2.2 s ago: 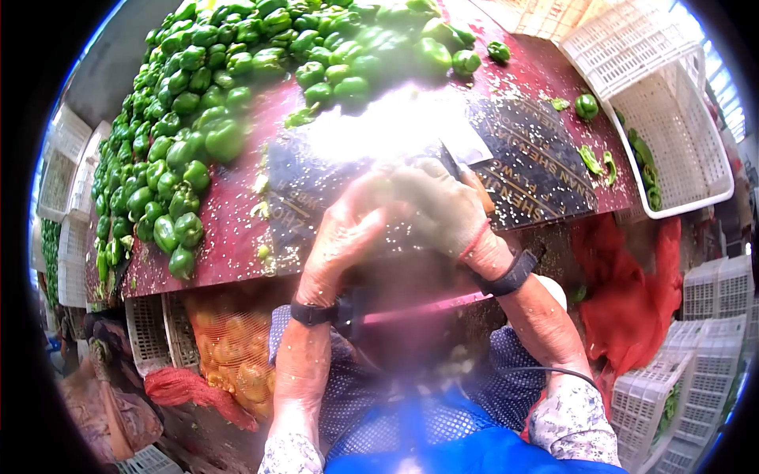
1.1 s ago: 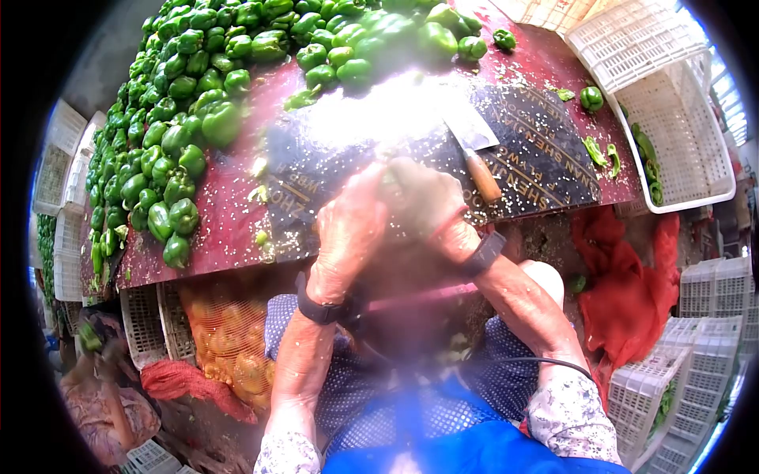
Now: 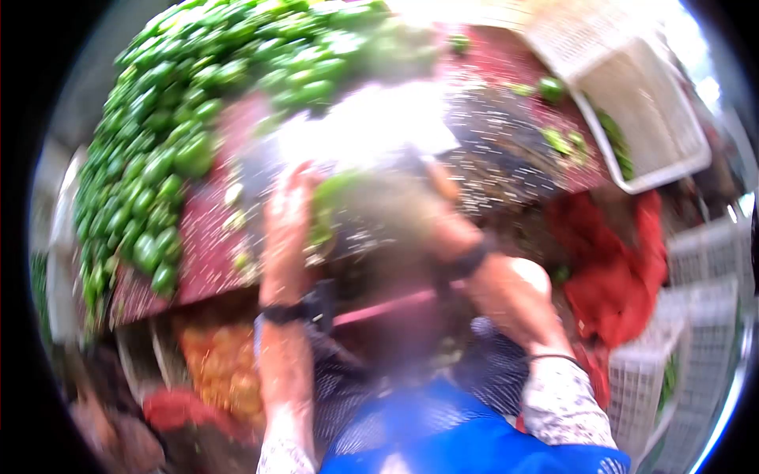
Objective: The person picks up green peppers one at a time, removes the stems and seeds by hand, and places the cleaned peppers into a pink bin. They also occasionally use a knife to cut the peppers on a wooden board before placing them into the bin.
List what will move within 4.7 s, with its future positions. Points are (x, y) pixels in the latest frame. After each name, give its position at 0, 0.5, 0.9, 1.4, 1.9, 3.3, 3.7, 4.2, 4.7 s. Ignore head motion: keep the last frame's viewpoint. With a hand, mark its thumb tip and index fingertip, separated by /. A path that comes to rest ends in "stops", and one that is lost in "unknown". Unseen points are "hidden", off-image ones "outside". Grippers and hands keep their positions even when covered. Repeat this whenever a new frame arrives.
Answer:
split green pepper pieces: (338, 196) (667, 232) hidden hidden hidden hidden hidden hidden hidden
green bell pepper: hidden hidden hidden hidden hidden hidden hidden (221, 151) (264, 162)
left hand: (304, 176)/(312, 162) (339, 182)/(346, 165) (272, 183)/(280, 158) (115, 278)/(111, 251) (112, 278)/(105, 256) (124, 249)/(119, 228) (120, 267)/(114, 247) (125, 254)/(119, 238) (114, 283)/(103, 262)
right hand: (366, 187)/(349, 178) (666, 241)/(664, 233) (713, 302)/(711, 299) (215, 90)/(222, 77) (176, 168)/(188, 143) (210, 157)/(209, 130) (165, 163)/(159, 159) (201, 161)/(189, 152) (146, 270)/(145, 269)

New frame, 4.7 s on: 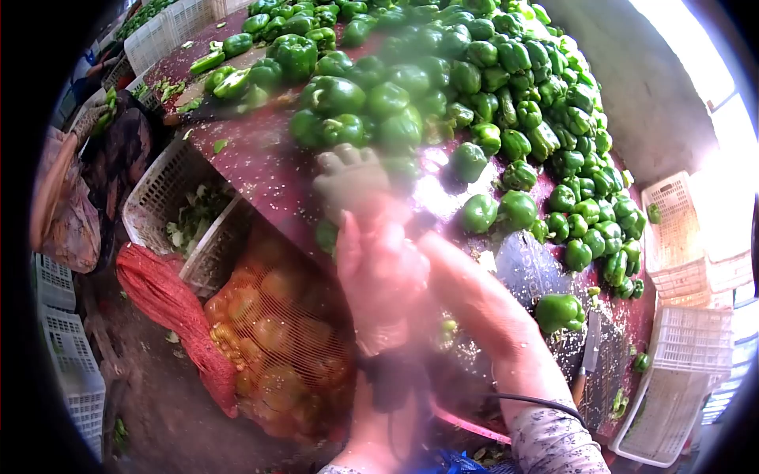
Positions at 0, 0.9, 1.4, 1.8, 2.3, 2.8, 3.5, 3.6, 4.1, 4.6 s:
cleaver with wooden handle: (589, 353) (589, 353) (591, 355) (591, 356) (605, 354) (586, 349) (585, 351) (594, 354) (593, 342) (581, 338)
large green bell pepper: (559, 313) (559, 313) (564, 327) (584, 338) (586, 336) (576, 328) (547, 302) (549, 313) (538, 306) (573, 318)
left hand: (342, 209)/(385, 180) (388, 212)/(442, 196) (502, 245)/(504, 234) (535, 287)/(534, 273) (579, 337)/(585, 317) (575, 322)/(578, 302) (549, 308)/(557, 288) (556, 320)/(566, 302) (549, 308)/(551, 293) (553, 313)/(550, 300)
right hand: (336, 197)/(329, 189) (405, 256)/(402, 231) (567, 303)/(579, 279) (582, 387)/(598, 370) (601, 393)/(603, 378) (601, 386)/(597, 369) (594, 398)/(589, 384) (597, 402)/(594, 385) (598, 398)/(594, 380) (590, 386)/(584, 369)

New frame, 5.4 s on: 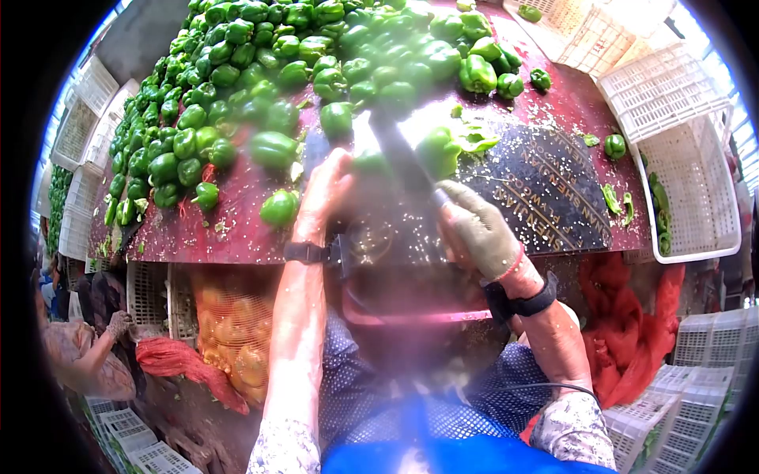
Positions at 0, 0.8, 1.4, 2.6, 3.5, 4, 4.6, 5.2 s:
cleaver with wooden handle: (406, 160) (393, 184) (424, 182) (501, 158) (453, 193) (428, 170) (387, 200) (416, 191)
round green bell pepper: (280, 207) (280, 207) (280, 207) (280, 207) (280, 207) (280, 207) (281, 209) (342, 191)
green bell pepper: (337, 118) (337, 118) (337, 118) (337, 118) (390, 159) (393, 174) (425, 146) (425, 146)
green bell pepper: (370, 168) (353, 171) (342, 148) hidden hidden hidden hidden hidden
left hand: (350, 175)/(351, 161) (340, 173)/(339, 168) (340, 153)/(338, 134) (473, 249)/(477, 226) (390, 171)/(391, 141) (369, 177)/(355, 138) (267, 207)/(271, 195) (339, 201)/(336, 176)
right hand: (445, 208)/(434, 190) (422, 219)/(422, 201) (457, 219)/(451, 203) (521, 197)/(510, 186) (483, 231)/(472, 217) (465, 217)/(459, 185) (445, 232)/(433, 214) (448, 223)/(439, 216)

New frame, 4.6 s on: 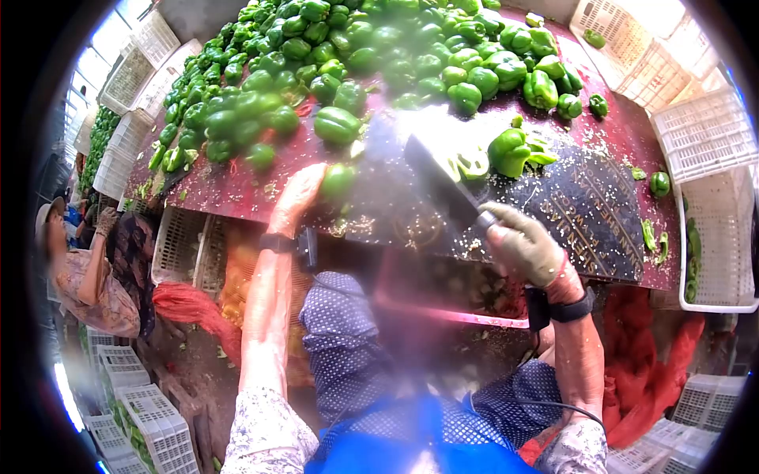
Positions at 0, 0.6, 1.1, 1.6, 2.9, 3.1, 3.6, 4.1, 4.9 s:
cleaver with wooden handle: (446, 187) (472, 186) (469, 171) (429, 183) (450, 175) (454, 173) (419, 172) (427, 152) (414, 161)
long green bell pepper: (337, 126) (337, 126) (337, 126) (337, 126) (405, 150) (418, 156) (413, 159) (408, 162) hidden
round green bell pepper: (337, 181) (401, 173) (423, 173) (406, 182) hidden hidden hidden hidden hidden
left hand: (323, 177)/(328, 167) (397, 183)/(398, 159) (414, 175)/(407, 168) (396, 182)/(392, 181) (409, 150)/(397, 124) (412, 166)/(408, 149) (387, 175)/(372, 147) (399, 178)/(386, 150) (399, 175)/(379, 152)
right hand: (495, 227)/(486, 210) (497, 222)/(489, 214) (496, 224)/(489, 201) (456, 215)/(455, 199) (477, 210)/(468, 204) (476, 207)/(470, 199) (440, 208)/(443, 193) (446, 188)/(443, 185) (433, 196)/(436, 203)

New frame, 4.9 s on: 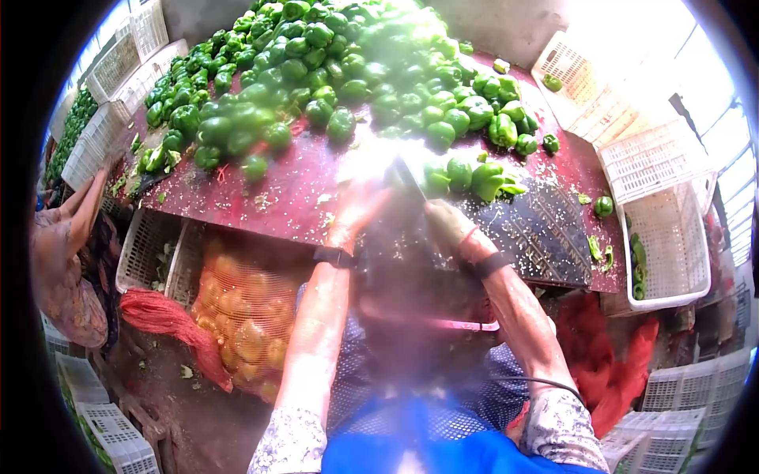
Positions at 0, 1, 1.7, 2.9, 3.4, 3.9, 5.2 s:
cleaver with wooden handle: (408, 184) (433, 177) (433, 182) hidden (519, 252) (526, 224) (559, 197)
long green bell pepper: hidden (392, 175) (401, 182) (492, 197) (478, 189) (407, 182) (364, 151)
left hand: (396, 194)/(376, 174) (377, 170)/(372, 151) (393, 190)/(391, 170) (481, 234)/(484, 209) (478, 200)/(460, 173) (400, 170)/(411, 165) (517, 180)/(518, 178)
right hand: (423, 213)/(423, 219) (448, 220)/(444, 212) (446, 229)/(446, 208) (521, 302)/(532, 273) (518, 283)/(522, 257) (530, 268)/(525, 251) (563, 225)/(560, 218)

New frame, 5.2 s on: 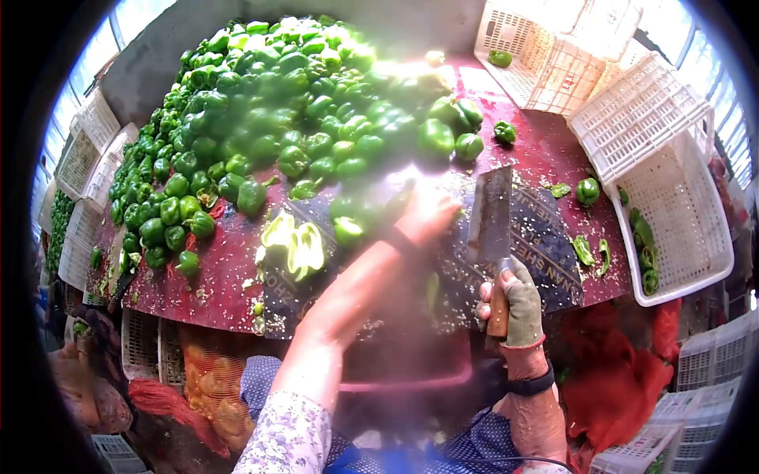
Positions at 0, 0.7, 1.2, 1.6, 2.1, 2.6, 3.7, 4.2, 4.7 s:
cleaver with wooden handle: (491, 231) (461, 226) (426, 344) (444, 307) (432, 317) (408, 320) (434, 264) (446, 268) (457, 274)
small green bell pepper: hidden hidden (320, 227) (405, 303) (395, 287) (377, 268) (475, 224) stops
left hand: (448, 207)/(451, 202) (359, 184)/(353, 159) (339, 253)/(328, 224) (396, 284)/(391, 270) (388, 301)/(384, 281) (364, 284)/(361, 273) (386, 158)/(385, 148) (382, 154)/(373, 134) (392, 238)/(393, 208)
right hand: (502, 273)/(498, 261) (476, 275)/(472, 259) (458, 369)/(446, 349) (460, 343)/(451, 334) (459, 367)/(454, 341) (432, 355)/(429, 329) (464, 319)/(462, 294) (463, 308)/(462, 286) (481, 333)/(476, 307)

